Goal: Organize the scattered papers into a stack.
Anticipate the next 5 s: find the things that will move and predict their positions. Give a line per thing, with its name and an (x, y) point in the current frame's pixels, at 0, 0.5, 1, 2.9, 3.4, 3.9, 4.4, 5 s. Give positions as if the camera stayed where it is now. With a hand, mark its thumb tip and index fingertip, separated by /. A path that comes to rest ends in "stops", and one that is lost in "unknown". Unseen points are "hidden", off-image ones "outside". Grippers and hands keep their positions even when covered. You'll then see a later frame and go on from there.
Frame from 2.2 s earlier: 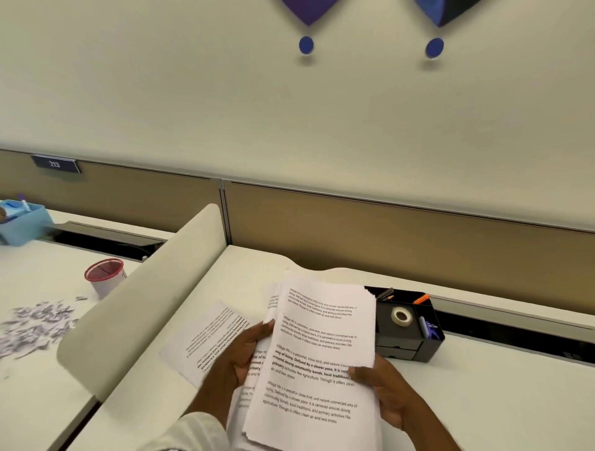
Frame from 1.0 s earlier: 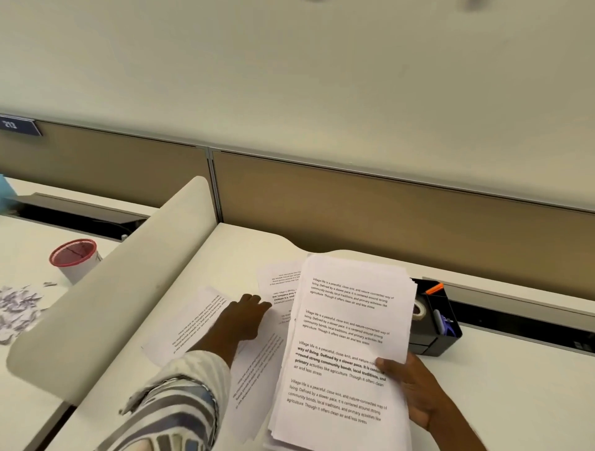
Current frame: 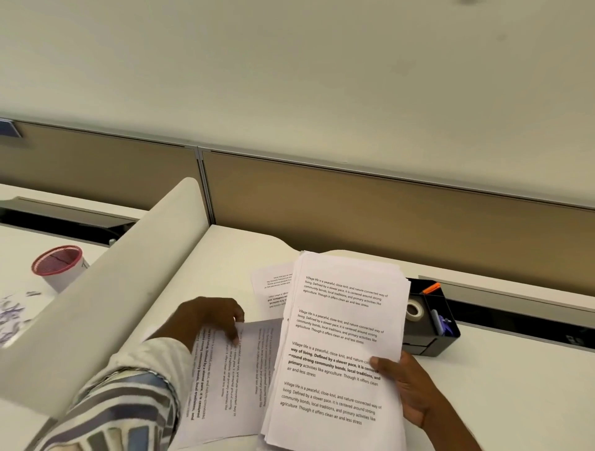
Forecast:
stack of printed papers: (341, 353) (334, 359) (350, 390) (370, 335) (352, 339) (335, 357) (364, 396) (377, 378)
printed paper sheet: (232, 379) (250, 358) hidden hidden hidden hidden hidden hidden
printed paper sheet: (273, 294) (273, 294) (273, 294) (279, 336) (254, 324) (268, 282) hidden hidden
left hand: (235, 344)/(237, 332) (266, 316)/(278, 307) (322, 353)/(328, 342) (312, 310)/(308, 304) (267, 290)/(260, 286) (276, 307)/(293, 309) (336, 378)/(331, 348) (352, 370)/(342, 348)
right hand: (366, 371)/(356, 346) (368, 383)/(355, 347) (387, 412)/(369, 373) (400, 356)/(385, 332) (383, 365)/(368, 335) (370, 377)/(359, 343) (405, 407)/(388, 363) (421, 380)/(409, 356)

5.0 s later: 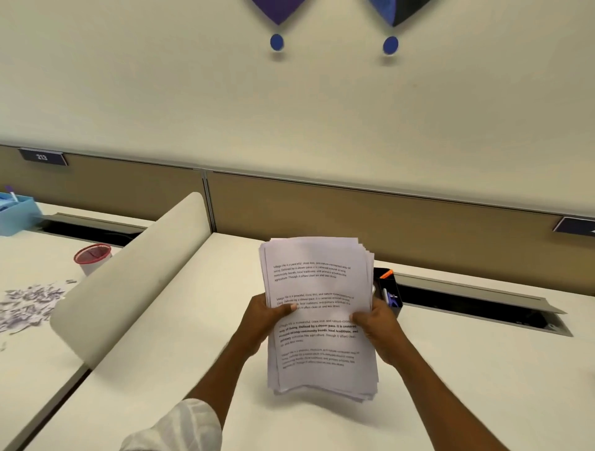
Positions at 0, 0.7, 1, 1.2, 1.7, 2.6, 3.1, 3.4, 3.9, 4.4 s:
stack of printed papers: (319, 316) (345, 296) (356, 278) (354, 287) (354, 309) (369, 318) (382, 312) (393, 311) (408, 324) (410, 344)
left hand: (298, 307)/(295, 297) (320, 327)/(319, 315) (322, 283)/(319, 274) (326, 295)/(322, 291) (325, 318)/(324, 314) (342, 277)/(305, 235) (356, 275)/(351, 279) (354, 286)/(350, 287) (360, 303)/(353, 298) (370, 361)/(361, 343)
right hand: (351, 319)/(343, 302) (373, 305)/(369, 286) (384, 294)/(381, 275) (380, 304)/(375, 291) (377, 333)/(374, 319) (399, 329)/(388, 321) (441, 327)/(434, 324) (469, 332)/(458, 319) (471, 328)/(464, 310) (452, 365)/(452, 351)

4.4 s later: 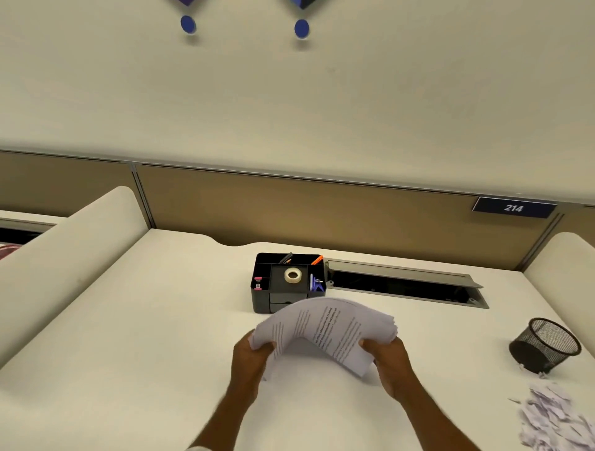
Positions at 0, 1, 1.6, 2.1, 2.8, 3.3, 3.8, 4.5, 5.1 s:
stack of printed papers: (321, 325) (325, 322) (330, 320) (331, 298) (339, 289) (338, 300) (339, 311) (339, 307) (336, 279)
left hand: (279, 345)/(272, 328) (276, 339)/(274, 329) (296, 294)/(276, 250) (317, 275)/(316, 279) (314, 289)/(312, 282) (310, 310)/(310, 302) (309, 322)/(310, 313) (329, 256)/(332, 252) (284, 257)/(278, 263)
right hand: (358, 342)/(362, 329) (369, 339)/(370, 331) (376, 304)/(369, 306) (382, 288)/(381, 288) (364, 302)/(359, 290) (360, 317)/(357, 309) (362, 330)/(359, 323) (369, 302)/(359, 302) (395, 298)/(387, 279)

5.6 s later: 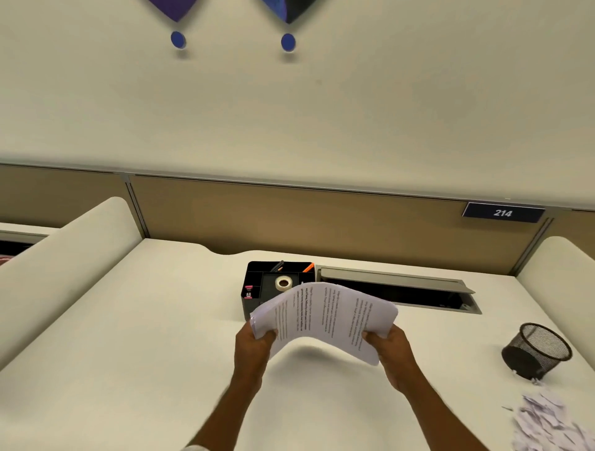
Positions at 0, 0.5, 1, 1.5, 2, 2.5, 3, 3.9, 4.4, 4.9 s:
stack of printed papers: (322, 314) (322, 328) (315, 316) (321, 307) (329, 295) (329, 318) (328, 320) (219, 299) (191, 284) (209, 282)
left hand: (277, 333)/(273, 317) (273, 347)/(274, 333) (272, 339)/(231, 312) (309, 283)/(306, 286) (298, 280)/(293, 277) (297, 325)/(300, 315) (293, 324)/(294, 318) (166, 303)/(178, 288) (143, 280)/(155, 271) (170, 267)/(177, 265)
right hand: (361, 334)/(362, 324) (358, 352)/(360, 342) (374, 313)/(368, 316) (371, 288)/(370, 293) (364, 295)/(356, 281) (350, 327)/(348, 315) (354, 348)/(347, 333) (244, 310)/(235, 293) (205, 286)/(195, 274) (221, 278)/(217, 274)

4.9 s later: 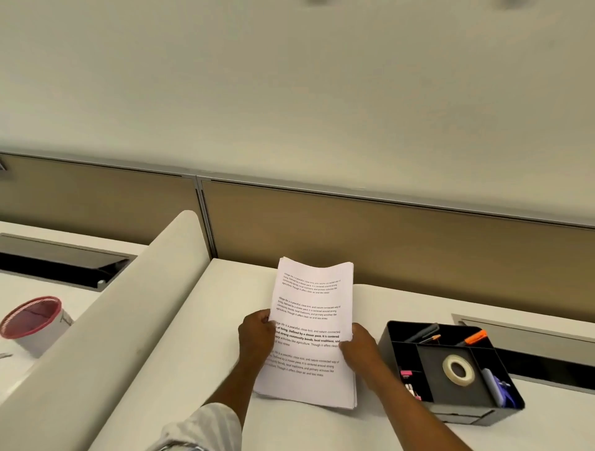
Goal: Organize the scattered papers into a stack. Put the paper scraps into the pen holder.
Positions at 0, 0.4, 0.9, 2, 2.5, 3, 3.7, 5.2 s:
stack of printed papers: (310, 333) (313, 332) (313, 331) (303, 286) stops
left hand: (270, 321)/(277, 317) (273, 318)/(279, 322) (274, 315)/(269, 309) outside outside outside outside outside
right hand: (346, 345)/(335, 334) (348, 337)/(343, 327) (346, 338)/(351, 330) outside outside outside outside outside

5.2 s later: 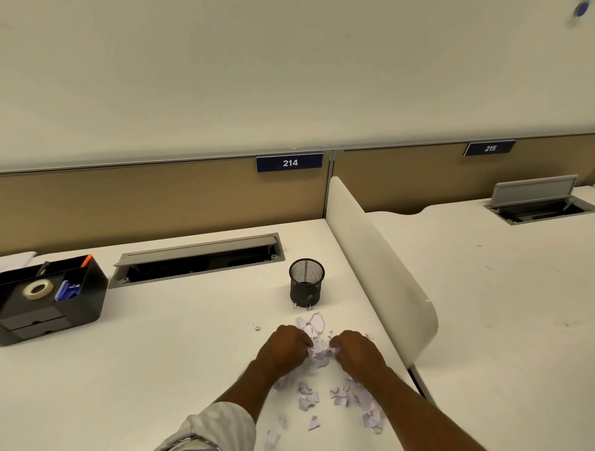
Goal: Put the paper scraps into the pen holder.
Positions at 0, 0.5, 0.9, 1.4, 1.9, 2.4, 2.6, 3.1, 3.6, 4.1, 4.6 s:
handful of paper scraps: (307, 351) (307, 274) (314, 273) (314, 276) (305, 288) stops
handful of paper scraps: (335, 351) (334, 350) (336, 346) (336, 346) (336, 345) (334, 343) (337, 340) (331, 284) (305, 257) (300, 269) (305, 276)
left hand: (303, 347)/(311, 345) (297, 274)/(302, 273) (306, 269)/(307, 267) (312, 272)/(308, 273) (307, 267)/(321, 260) (296, 302)/(296, 289) (320, 358)/(308, 326) (320, 371)/(307, 327) (322, 368)/(308, 329) (334, 360)/(311, 315) (317, 366)/(309, 359)
right hand: (335, 346)/(330, 340) (336, 345)/(329, 339) (337, 342)/(330, 334) (335, 346)/(329, 338) (335, 346)/(329, 337) (337, 347)/(331, 342) (340, 352)/(332, 345) (327, 290)/(325, 284) (305, 260)/(302, 256) (301, 265)/(297, 261) (328, 254)/(319, 248)

